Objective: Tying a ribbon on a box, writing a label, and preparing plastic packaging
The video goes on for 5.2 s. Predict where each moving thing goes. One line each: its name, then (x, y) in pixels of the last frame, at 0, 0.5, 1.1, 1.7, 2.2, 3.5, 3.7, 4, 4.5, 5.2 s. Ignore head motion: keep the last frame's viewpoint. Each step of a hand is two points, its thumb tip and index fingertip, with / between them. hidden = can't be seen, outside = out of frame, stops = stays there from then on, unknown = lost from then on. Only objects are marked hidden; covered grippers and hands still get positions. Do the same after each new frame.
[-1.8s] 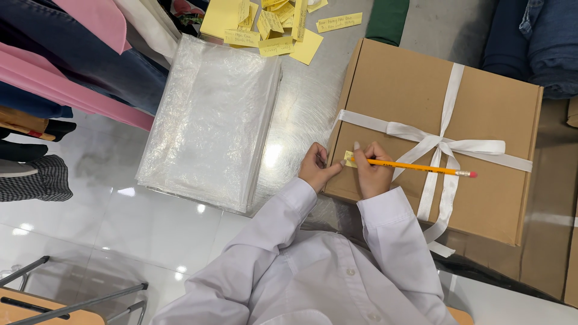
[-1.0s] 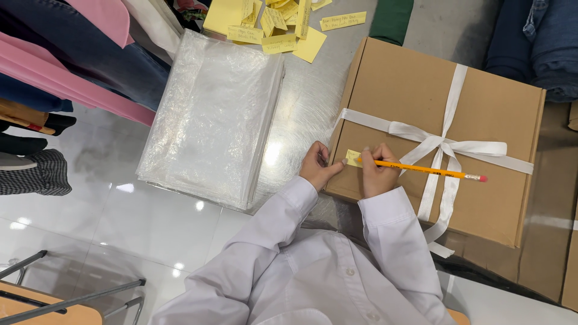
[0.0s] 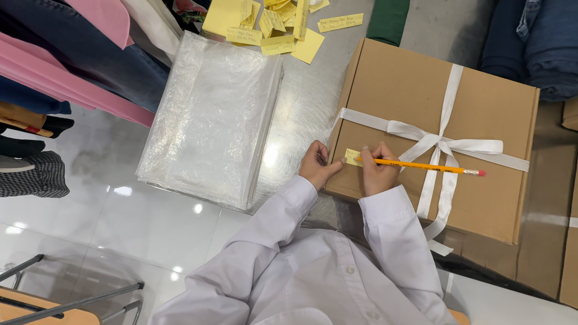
orange pencil: (422, 166) (417, 163) (435, 168) (436, 175) (423, 170) (437, 176) (441, 179) (438, 175) (423, 171) (422, 172)
right hand: (365, 149)/(372, 161) (364, 149)/(369, 162) (376, 142)/(388, 155) (371, 147)/(382, 162) (367, 150)/(375, 166) (385, 145)/(393, 159) (395, 143)/(402, 158) (377, 145)/(387, 164) (368, 147)/(375, 164) (367, 149)/(373, 164)

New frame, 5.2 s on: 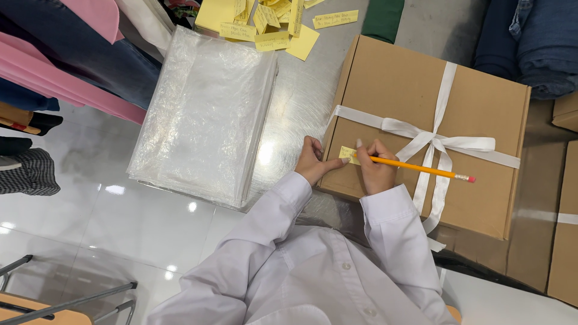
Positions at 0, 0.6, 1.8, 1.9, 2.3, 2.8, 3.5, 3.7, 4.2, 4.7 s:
orange pencil: (415, 167) (419, 165) (426, 163) (422, 164) (426, 165) (429, 165) (431, 167) (432, 165) (435, 166) (394, 184)
right hand: (360, 145)/(367, 160) (367, 148)/(372, 162) (371, 149)/(377, 161) (370, 148)/(375, 161) (373, 152)/(377, 162) (374, 148)/(380, 161) (378, 150)/(382, 163) (378, 149)/(383, 161) (381, 152)/(384, 163) (390, 135)/(378, 138)

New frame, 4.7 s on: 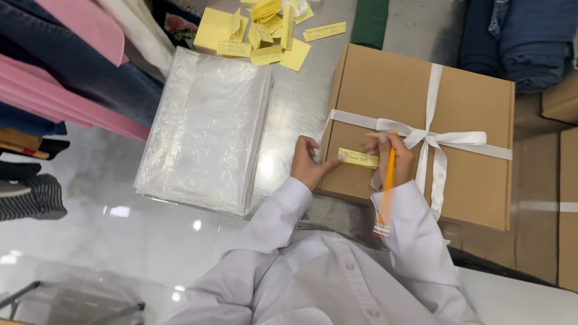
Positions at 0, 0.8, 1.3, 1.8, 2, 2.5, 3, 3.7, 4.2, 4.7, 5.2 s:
cardboard box tied with white ribbon: (421, 137) (421, 137) (421, 137) (421, 142) (414, 140) (409, 139) (425, 139) stops
orange pencil: (388, 181) (293, 105) (292, 82) stops
yellow paper label: (359, 159) (357, 162) (381, 145) (417, 136) (455, 145) (475, 157) (481, 137) (476, 134) (476, 135) (476, 139) (472, 142)
left hand: (343, 160)/(315, 149) (293, 125)/(287, 134) (296, 92)/(286, 97) (335, 102)/(324, 110) (401, 123)/(396, 122) (444, 132)/(442, 128) (455, 130)/(439, 130) (448, 132)/(445, 125) (442, 123)/(440, 114) stops
right hand: (380, 134)/(369, 138) (366, 167)/(376, 158) (392, 156)/(402, 146) (430, 149)/(438, 142) (469, 158)/(477, 152) (494, 157)/(498, 149) (500, 139)/(503, 133) (494, 140)/(497, 135) (495, 140)/(498, 135) (495, 143)/(498, 138) (491, 145)/(494, 140)

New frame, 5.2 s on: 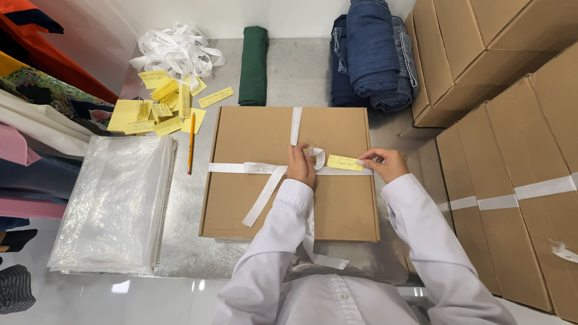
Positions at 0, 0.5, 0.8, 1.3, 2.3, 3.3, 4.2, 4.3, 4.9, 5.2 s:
cardboard box tied with white ribbon: (291, 171) (291, 171) (291, 171) (291, 171) (291, 171) (291, 171) (291, 171) (291, 171) (287, 176) (284, 181)
yellow paper label: (345, 162) (346, 171) (349, 169) (348, 172) (346, 171) (349, 170) (353, 168) (353, 169) (346, 175) (346, 175)
left hand: (311, 152)/(307, 145) (311, 152)/(307, 146) (311, 152)/(308, 146) (311, 152)/(308, 146) (311, 152)/(308, 146) (350, 191)/(349, 173) (348, 191)/(349, 172) (348, 192)/(347, 174) (249, 194)/(234, 181) (239, 198)/(225, 185)
right hand: (360, 162)/(361, 158) (359, 168)/(360, 163) (362, 168)/(364, 162) (360, 170)/(361, 164) (362, 171)/(364, 166) (359, 171)/(365, 164) (369, 170)/(380, 161) (373, 180)/(386, 171) (356, 200)/(367, 203) (349, 212)/(352, 208)

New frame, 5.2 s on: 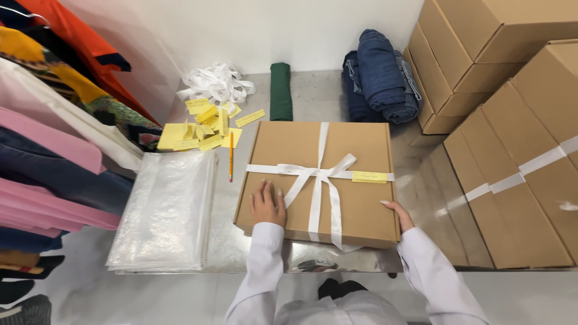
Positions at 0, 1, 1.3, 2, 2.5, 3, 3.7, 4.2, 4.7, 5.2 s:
cardboard box tied with white ribbon: (319, 179) outside outside outside outside outside outside outside hidden hidden
yellow paper label: (369, 177) outside outside outside outside outside outside hidden hidden hidden
left hand: (282, 194)/(270, 182) (507, 151)/(475, 135) (570, 135)/(536, 120) outside outside outside (481, 156)/(492, 160) (233, 192)/(248, 187) (166, 230)/(178, 224) (207, 205)/(193, 201)
right hand: (379, 201)/(378, 203) outside outside outside outside outside outside (413, 197)/(415, 189) (319, 176)/(317, 174) (279, 171)/(278, 170)

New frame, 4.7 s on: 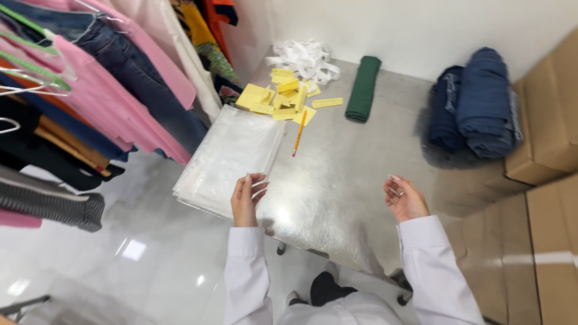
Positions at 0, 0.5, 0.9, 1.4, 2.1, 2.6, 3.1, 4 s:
orange pencil: (300, 133) (300, 133) (306, 125) (305, 119) (296, 118) (282, 107) (287, 109) (287, 109)
clear plastic bag: (233, 161) (231, 154) (241, 154) (251, 153) (252, 161) (250, 159) (250, 144) (345, 181)
left hand: (248, 176)/(257, 175) (270, 168)/(259, 160) (273, 165)/(262, 155) (267, 165)/(259, 161) (263, 168)/(259, 166) (262, 168)/(259, 166) (269, 144)/(263, 146) (334, 177)/(329, 168)
right hand: (395, 178)/(393, 176) (350, 160)/(348, 159) (303, 143)/(311, 143) (313, 136)/(317, 136) (314, 120)/(316, 119) (300, 116)/(304, 110) (289, 137)/(285, 141) (386, 183)/(392, 172)

